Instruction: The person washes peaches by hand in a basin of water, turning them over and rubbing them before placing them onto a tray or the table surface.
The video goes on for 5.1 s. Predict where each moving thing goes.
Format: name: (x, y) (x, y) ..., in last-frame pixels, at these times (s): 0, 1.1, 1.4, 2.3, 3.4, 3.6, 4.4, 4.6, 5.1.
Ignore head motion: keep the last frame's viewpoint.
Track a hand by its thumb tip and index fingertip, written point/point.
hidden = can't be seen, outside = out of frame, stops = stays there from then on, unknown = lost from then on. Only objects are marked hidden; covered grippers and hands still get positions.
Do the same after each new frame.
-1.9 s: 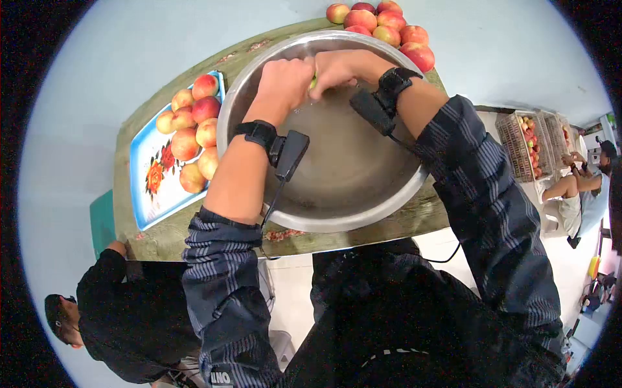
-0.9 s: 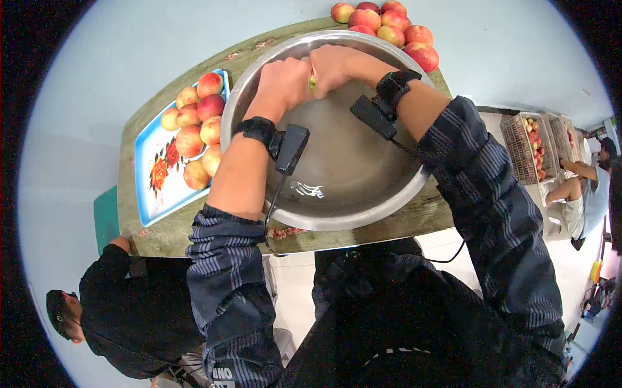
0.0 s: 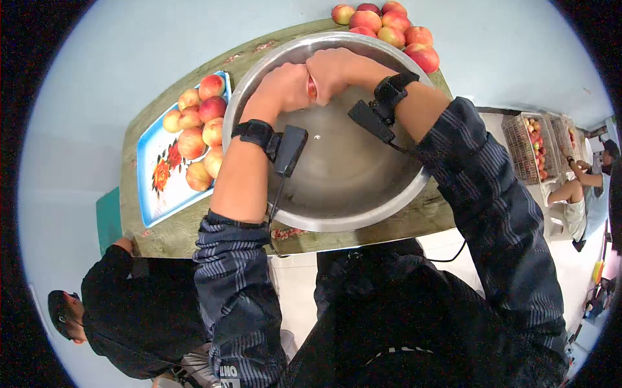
small red and green peach: (311, 88) (311, 88) (313, 91) (311, 92) (284, 77) (256, 91) (164, 174) (151, 151) (171, 148)
left hand: (302, 93)/(297, 85) (305, 97)/(300, 90) (302, 103)/(299, 97) (305, 101)/(304, 95) (284, 100)/(286, 72) (265, 112)/(261, 78) (171, 173)/(155, 171) (163, 151)/(146, 152) (178, 151)/(167, 143)
right hand: (326, 99)/(328, 86) (317, 104)/(323, 91) (318, 90)/(322, 87) (324, 102)/(329, 96) (318, 94)/(324, 85) (305, 99)/(311, 88) (303, 112)/(316, 106) (303, 114)/(315, 108) (303, 115)/(309, 107)

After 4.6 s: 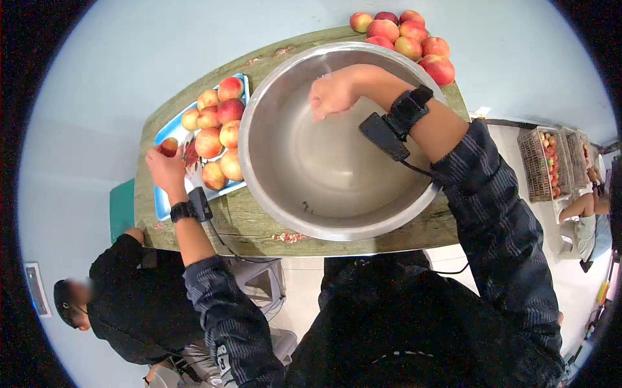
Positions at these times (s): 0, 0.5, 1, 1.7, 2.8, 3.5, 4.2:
small red and green peach: (168, 147) (188, 146) (190, 142) (193, 136) stops
large red and yellow peach: (436, 71) (436, 71) (436, 71) (436, 71) hidden (436, 68) (472, 42)
left hand: (180, 148)/(164, 148) (195, 149)/(185, 141) (193, 97)/(188, 94) (338, 109)/(331, 107) (331, 115)/(323, 111) stops
right hand: (318, 122)/(330, 116) (318, 123)/(325, 115) (318, 105)/(326, 99) (496, 18)/outside (437, 39)/(444, 52) (432, 79)/(432, 58) (503, 51)/(455, 10)

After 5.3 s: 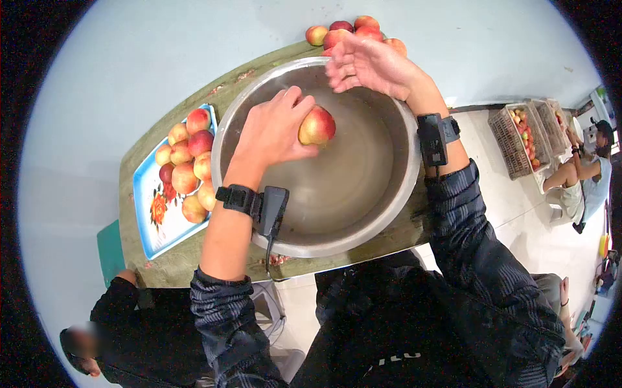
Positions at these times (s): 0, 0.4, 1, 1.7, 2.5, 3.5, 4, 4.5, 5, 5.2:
large red and yellow peach: (316, 127) (293, 117) (301, 126) (308, 133) (310, 129) (302, 123) (304, 132) (311, 124) (307, 133) (306, 123)
left hand: (309, 144)/(308, 106) (293, 133)/(276, 108) (310, 120)/(302, 116) (317, 127)/(312, 123) (317, 123)/(312, 127) (319, 115)/(300, 106) (311, 117)/(303, 118) (323, 134)/(314, 112) (311, 122)/(306, 119) (312, 118)/(306, 106)
right hand: (346, 35)/(335, 65) (369, 34)/(378, 52) (351, 45)/(365, 60) (328, 104)/(334, 99) (326, 101)/(333, 98) (330, 103)/(329, 98) (326, 95)/(328, 97) stops

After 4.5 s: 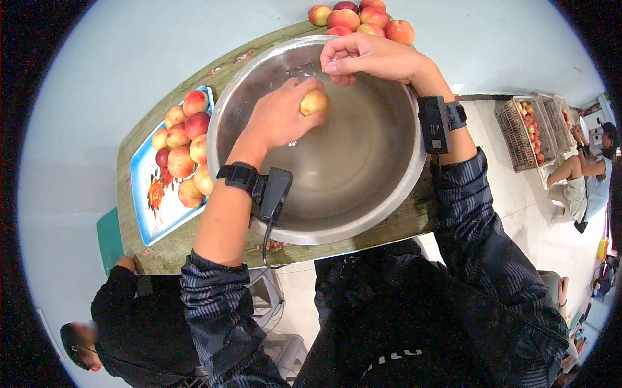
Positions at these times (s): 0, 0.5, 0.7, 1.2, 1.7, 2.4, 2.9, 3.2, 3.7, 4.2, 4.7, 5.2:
left hand: (325, 115)/(315, 92) (311, 101)/(307, 98) (313, 97)/(307, 85) (311, 106)/(307, 95) (324, 106)/(310, 83) (318, 107)/(316, 102) (318, 115)/(316, 86) (323, 108)/(315, 98) (319, 115)/(316, 87) (321, 118)/(322, 95) (318, 113)/(315, 105) (317, 121)/(313, 92)
right hand: (329, 70)/(330, 73) (327, 68)/(333, 75) (328, 68)/(332, 74) (328, 67)/(332, 74) (327, 64)/(332, 73) (326, 65)/(331, 74) (327, 65)/(332, 74) (326, 63)/(331, 73) (325, 54)/(333, 73) stops

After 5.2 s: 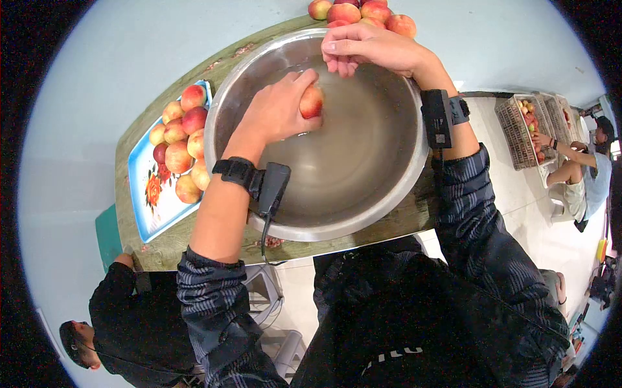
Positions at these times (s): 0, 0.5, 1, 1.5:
left hand: (316, 115)/(312, 86) (320, 100)/(312, 94) (321, 107)/(313, 86) (317, 98)/(307, 90)

